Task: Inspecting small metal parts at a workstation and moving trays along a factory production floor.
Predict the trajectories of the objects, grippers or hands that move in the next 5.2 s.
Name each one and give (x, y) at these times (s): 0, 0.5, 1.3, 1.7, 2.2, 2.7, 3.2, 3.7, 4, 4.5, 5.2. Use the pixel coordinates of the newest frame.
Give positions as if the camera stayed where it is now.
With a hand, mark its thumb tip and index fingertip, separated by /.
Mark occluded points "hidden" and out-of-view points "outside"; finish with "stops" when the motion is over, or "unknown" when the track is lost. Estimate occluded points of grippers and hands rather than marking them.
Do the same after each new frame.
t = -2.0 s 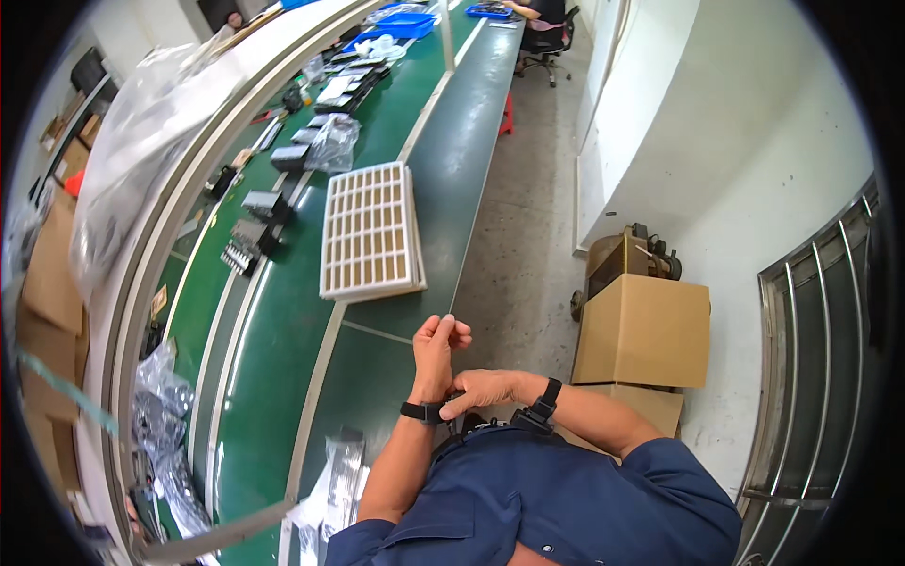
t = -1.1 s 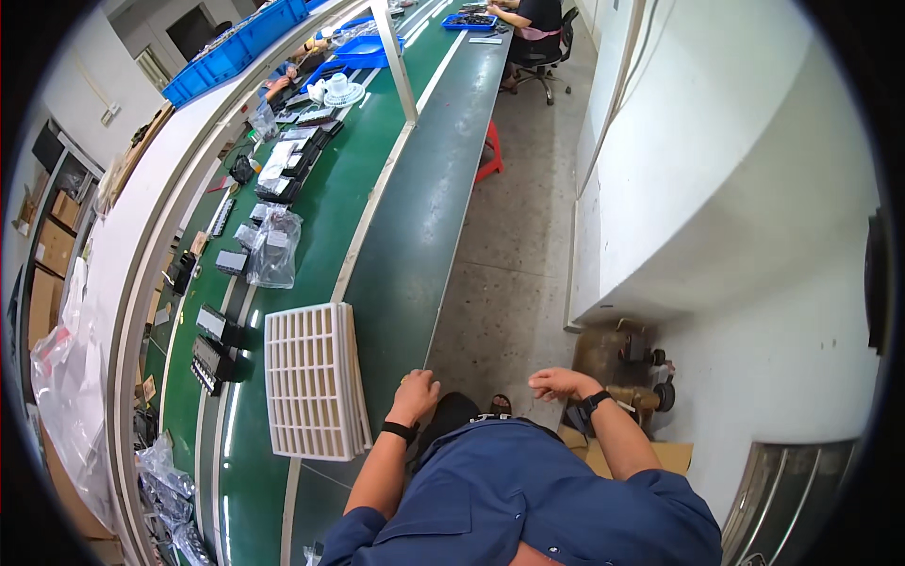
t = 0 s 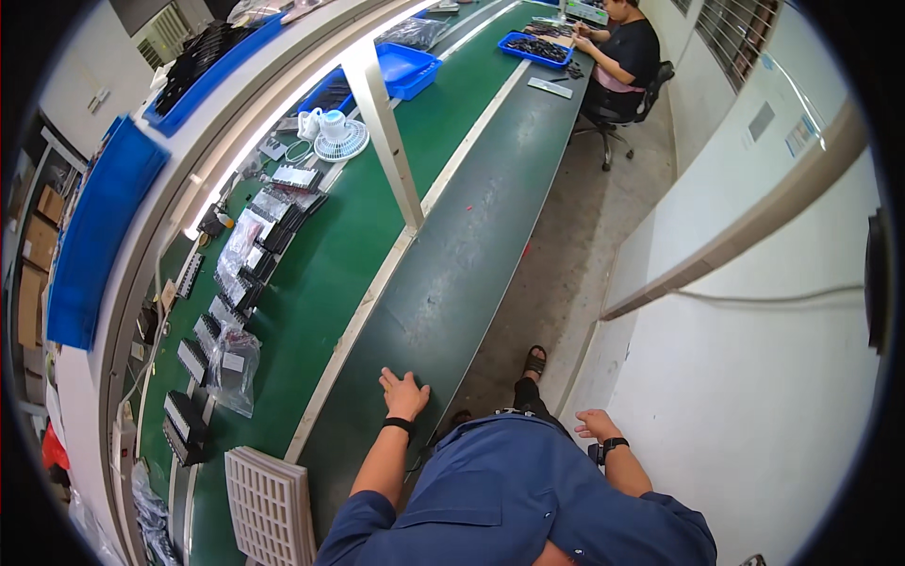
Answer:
left hand: (428, 390)/(407, 376) (449, 381)/(402, 374) (481, 288)/(467, 298) (518, 193)/(496, 195) (540, 189)/(502, 196) (541, 196)/(502, 203) (543, 200)/(505, 217) stops
right hand: (577, 413)/(577, 417) (611, 313)/(610, 318) (615, 219)/(614, 226) (619, 198)/(619, 205) (611, 134)/(613, 142) (586, 100)/(582, 115) stops

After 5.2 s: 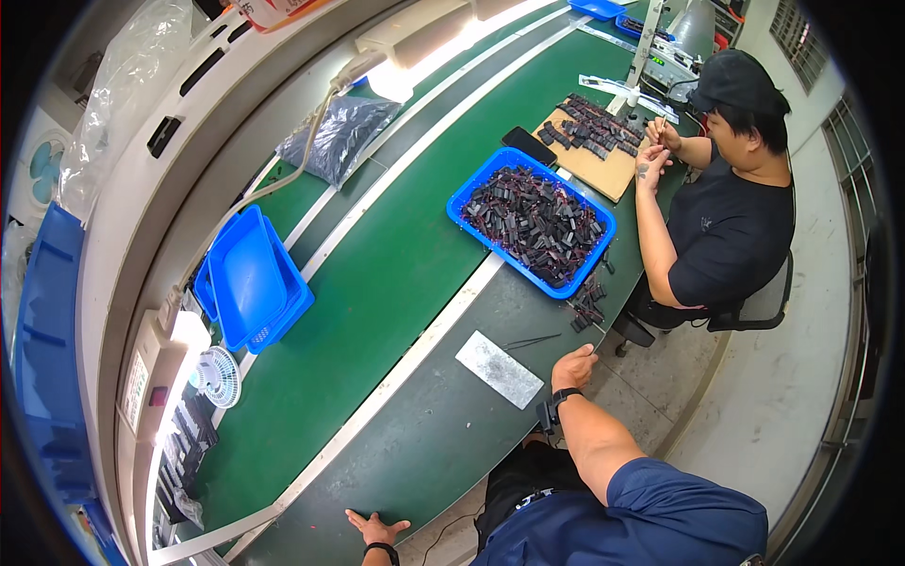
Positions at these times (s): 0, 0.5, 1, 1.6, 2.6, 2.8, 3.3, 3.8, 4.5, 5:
empty solid blue plastic tray: (249, 277) (249, 277) (249, 277) (249, 277) (249, 277) (249, 277) (246, 282) (250, 283) (246, 292) (366, 408)
left hand: (411, 524)/(373, 516) (411, 522)/(373, 516) (411, 523)/(373, 516) (407, 527)/(371, 516) (389, 502)/(363, 498) (335, 427)/(320, 428) (269, 315)/(274, 328) (272, 312)/(279, 321) (267, 351)/(270, 344) (379, 479)/(374, 469)
right hand: (590, 344)/(586, 357) (590, 344)/(587, 356) (590, 344)/(585, 357) (587, 344)/(583, 358) (590, 343)/(587, 357) (589, 345)/(586, 358) (583, 349)/(579, 360) (584, 350)/(580, 362) (584, 347)/(580, 359) (582, 348)/(591, 325)

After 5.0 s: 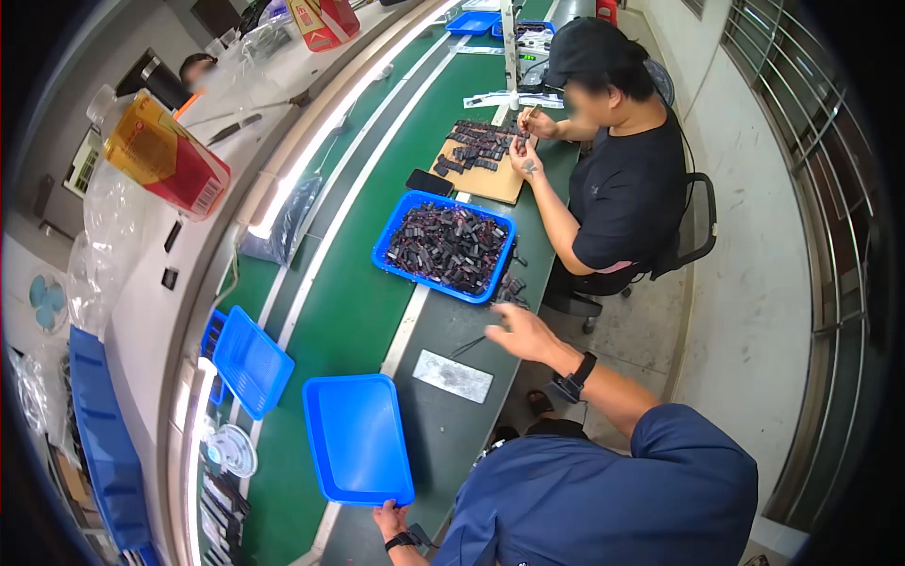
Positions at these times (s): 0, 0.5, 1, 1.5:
empty solid blue plastic tray: (358, 439) (378, 448) (382, 449) (395, 430)
left hand: (391, 500)/(385, 493) (405, 502)/(401, 499) (421, 498)/(417, 494) (443, 481)/(436, 474)
right hand: (496, 336)/(503, 316) outside (494, 487)/(486, 471) (449, 417)/(455, 411)

